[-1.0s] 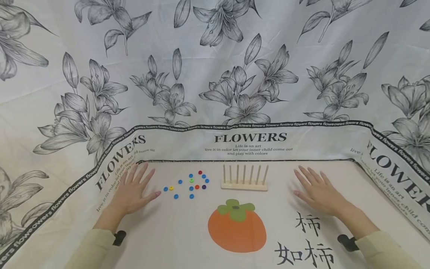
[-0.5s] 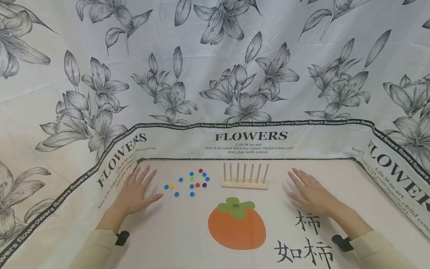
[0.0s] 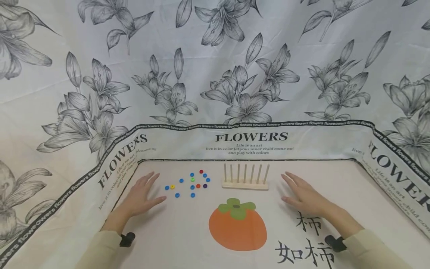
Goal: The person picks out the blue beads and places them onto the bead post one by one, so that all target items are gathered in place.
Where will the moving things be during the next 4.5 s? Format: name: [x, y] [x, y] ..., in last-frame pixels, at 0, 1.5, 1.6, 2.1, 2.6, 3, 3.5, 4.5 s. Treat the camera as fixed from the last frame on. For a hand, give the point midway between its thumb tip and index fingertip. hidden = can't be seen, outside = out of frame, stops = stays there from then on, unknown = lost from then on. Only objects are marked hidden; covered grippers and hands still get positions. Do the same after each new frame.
blue bead: [167, 188] [167, 188] [167, 188] [167, 188] [167, 188] [167, 189] [165, 190] [181, 183]
left hand: [170, 184] [172, 185] [172, 186] [173, 188] [175, 188] [175, 190] [173, 190] [190, 184]
right hand: [287, 185] [273, 183] [273, 183] stops

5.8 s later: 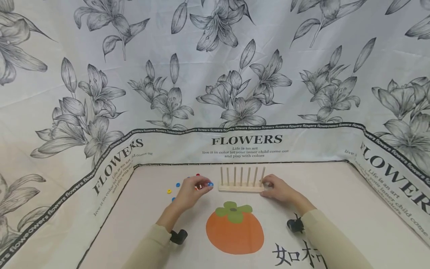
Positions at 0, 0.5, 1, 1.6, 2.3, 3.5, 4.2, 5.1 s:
blue bead: [210, 184] [223, 182] [231, 180] [244, 176] [260, 169] [264, 167] [263, 174] [262, 181]
left hand: [219, 185] [231, 182] [240, 182] [253, 176] [268, 169] [272, 166] [271, 173] [269, 180]

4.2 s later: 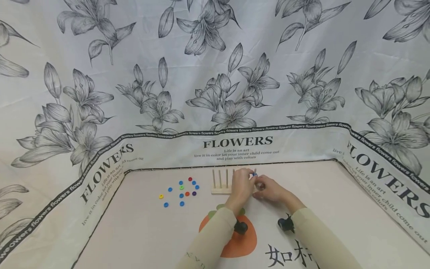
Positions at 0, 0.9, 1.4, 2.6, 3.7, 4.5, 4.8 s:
blue bead: [255, 175] [254, 182] [253, 186] stops
left hand: [262, 174] [261, 181] [260, 182] [240, 191] [188, 193] [172, 201] [173, 203]

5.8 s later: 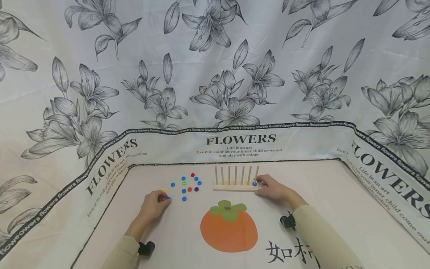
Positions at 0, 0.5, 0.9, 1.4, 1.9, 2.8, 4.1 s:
blue bead: [168, 198] [174, 192] [183, 189] [196, 186] [206, 184] [226, 181] [247, 174]
left hand: [176, 198] [183, 192] [192, 189] [205, 186] [215, 184] [234, 181] [255, 174]

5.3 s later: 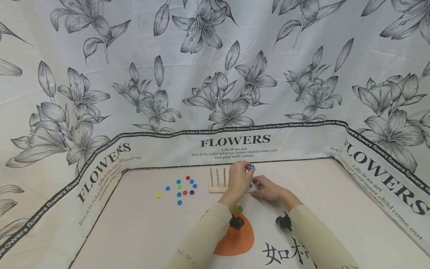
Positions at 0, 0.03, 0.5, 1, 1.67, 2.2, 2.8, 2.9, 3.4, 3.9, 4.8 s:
blue bead: [252, 167] [252, 167] [253, 168] [253, 172] [251, 176] [251, 180] [251, 182] stops
left hand: [260, 167] [260, 167] [260, 167] [260, 170] [259, 176] [259, 180] [258, 183] [258, 183] [256, 182] [235, 183] [193, 192]

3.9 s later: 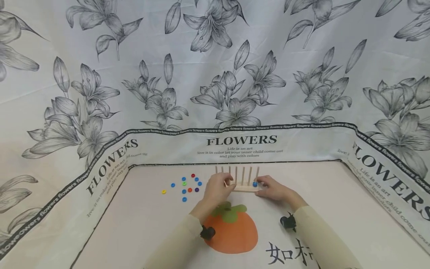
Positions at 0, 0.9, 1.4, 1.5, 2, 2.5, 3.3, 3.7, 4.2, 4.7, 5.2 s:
blue bead: [184, 200] [184, 200] [184, 200] [184, 200] [184, 199] [185, 198] [181, 195] [181, 193] [185, 191] [195, 189] [213, 184]
left hand: [241, 182] [199, 190] [190, 196] [190, 196] [192, 198] [192, 198] [189, 196] [189, 194] [194, 191] [203, 188] [221, 185]

